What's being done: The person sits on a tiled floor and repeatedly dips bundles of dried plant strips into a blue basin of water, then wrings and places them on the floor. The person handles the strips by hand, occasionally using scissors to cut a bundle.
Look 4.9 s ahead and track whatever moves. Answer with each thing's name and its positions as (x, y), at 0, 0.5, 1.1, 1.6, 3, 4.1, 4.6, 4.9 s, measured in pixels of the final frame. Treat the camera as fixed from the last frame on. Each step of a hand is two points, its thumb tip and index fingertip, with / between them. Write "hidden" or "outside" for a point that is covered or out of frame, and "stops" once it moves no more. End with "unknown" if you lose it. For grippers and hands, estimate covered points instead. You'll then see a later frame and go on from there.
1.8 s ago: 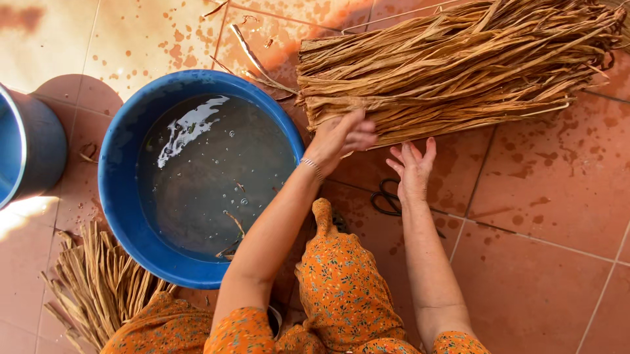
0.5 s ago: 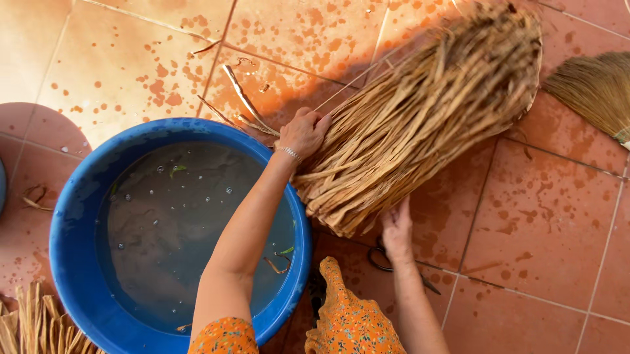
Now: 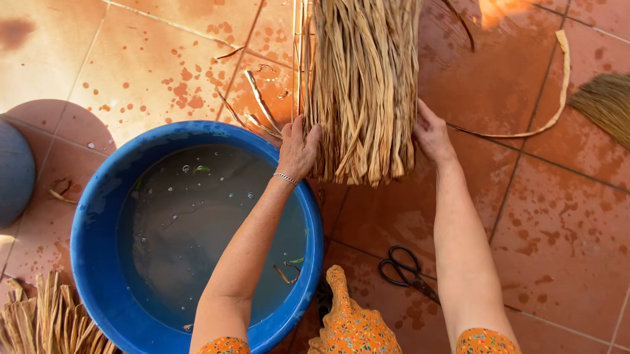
large bundle of dried strips on a wire rack: (362, 79) (342, 59) (350, 57) (358, 50) (300, 62) (263, 30) (243, 48) (243, 48)
left hand: (318, 128)/(299, 115) (293, 151)/(284, 133) (297, 252)/(298, 243) (299, 224)/(302, 216) (273, 98)/(247, 84) (273, 76)/(279, 56) (258, 138)/(258, 133) (256, 222)/(258, 216)
right hand: (411, 119)/(415, 96) (440, 116)/(450, 107) (374, 115)/(371, 102) (385, 117)/(395, 100) (336, 102)/(339, 96) (349, 149)/(345, 134) (321, 162)/(312, 146) (304, 156)/(299, 145)

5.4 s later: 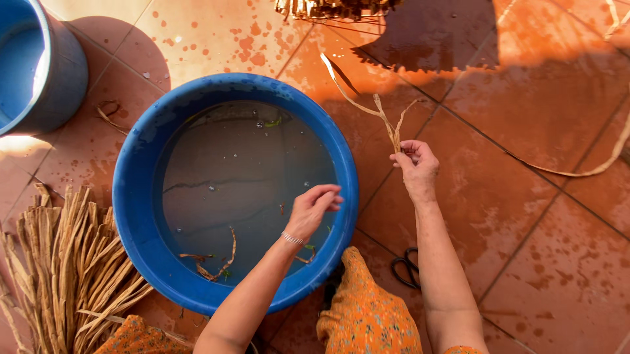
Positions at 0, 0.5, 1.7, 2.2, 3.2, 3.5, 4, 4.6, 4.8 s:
small bunch of dried strips: (382, 116) (342, 225) (260, 228) (275, 195) (292, 186) (283, 196) (261, 242) (198, 324) (203, 318)
long single dried strip: (596, 171) (596, 171) (596, 171) (596, 171) (596, 171) (596, 171) (538, 135) (249, 256) (266, 263)
left hand: (330, 192)/(338, 187) (323, 148)/(328, 146) (223, 207)/(228, 206) (294, 189)/(296, 184) (316, 192)/(316, 190) (305, 198)/(303, 193) (301, 202)/(302, 195) (212, 264)/(211, 246) (206, 249)/(212, 242)
right hand: (399, 154)/(401, 147) (397, 228)/(399, 217) (367, 221)/(371, 211) (507, 184)/(524, 168) (436, 197)/(438, 179) (487, 200)/(491, 180) (533, 138)/(526, 139) (262, 216)/(268, 218) (260, 221)/(275, 242)

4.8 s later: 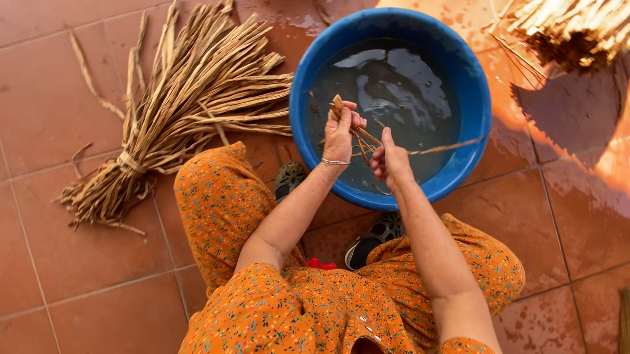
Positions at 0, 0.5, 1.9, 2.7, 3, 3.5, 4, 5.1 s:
small bunch of dried strips: (356, 140) (387, 117) (360, 150) (374, 95) (389, 122) (395, 125) (375, 119) (27, 114)
long single dried strip: (399, 150) (415, 130) hidden hidden hidden hidden hidden hidden
left hand: (346, 108)/(355, 107) (373, 134)/(376, 139) (356, 101)/(348, 102) (356, 51)/(353, 56) (348, 109)/(351, 103) (353, 118)/(349, 114) (293, 98)/(289, 99) outside
right hand: (385, 128)/(372, 155) (384, 130)/(376, 130) (398, 126)/(425, 123) (396, 125)/(399, 125) (432, 129)/(433, 128) (440, 135)/(445, 135) (459, 144)/(459, 146) (448, 147)/(449, 138)

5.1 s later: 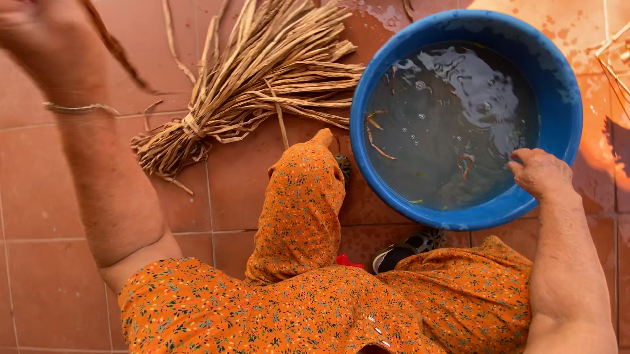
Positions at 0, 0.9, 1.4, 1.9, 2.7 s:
black metal scissors: hidden (449, 286) (434, 276) (523, 290) (624, 218)
left hand: outside/(70, 18) (314, 16)/outside (378, 48)/(386, 32) (460, 90)/(460, 82) (619, 195)/(613, 205)
right hand: (510, 166)/(513, 157) (444, 304)/(453, 308) (437, 250)/(448, 248) (515, 285)/(526, 279) (571, 255)/(577, 256)

